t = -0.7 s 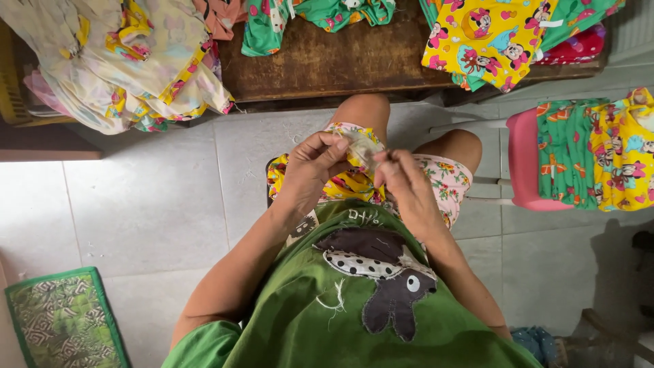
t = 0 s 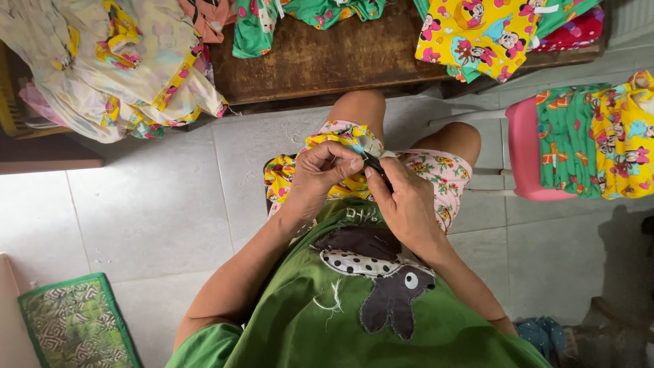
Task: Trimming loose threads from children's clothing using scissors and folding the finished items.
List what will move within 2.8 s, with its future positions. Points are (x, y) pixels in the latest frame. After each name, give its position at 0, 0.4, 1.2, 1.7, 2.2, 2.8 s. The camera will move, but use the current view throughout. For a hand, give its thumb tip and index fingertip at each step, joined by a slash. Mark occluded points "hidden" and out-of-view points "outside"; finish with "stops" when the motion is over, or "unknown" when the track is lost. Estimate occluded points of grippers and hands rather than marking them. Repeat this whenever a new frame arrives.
yellow cartoon-print children's garment: (332, 164) (331, 164) (332, 163) (329, 164) (338, 168) (345, 175)
small black thread snips: (376, 168) (378, 169) (416, 175) (407, 173) (462, 136) (389, 151)
left hand: (361, 162)/(356, 157) (362, 162)/(358, 157) (369, 174)/(365, 166) (377, 189)/(375, 147) (352, 167)/(362, 146) (334, 188)/(338, 164)
right hand: (369, 170)/(377, 166) (370, 171)/(379, 166) (390, 160)/(394, 154) (370, 167)/(379, 157) (435, 124)/(457, 104) (370, 157)/(378, 157)

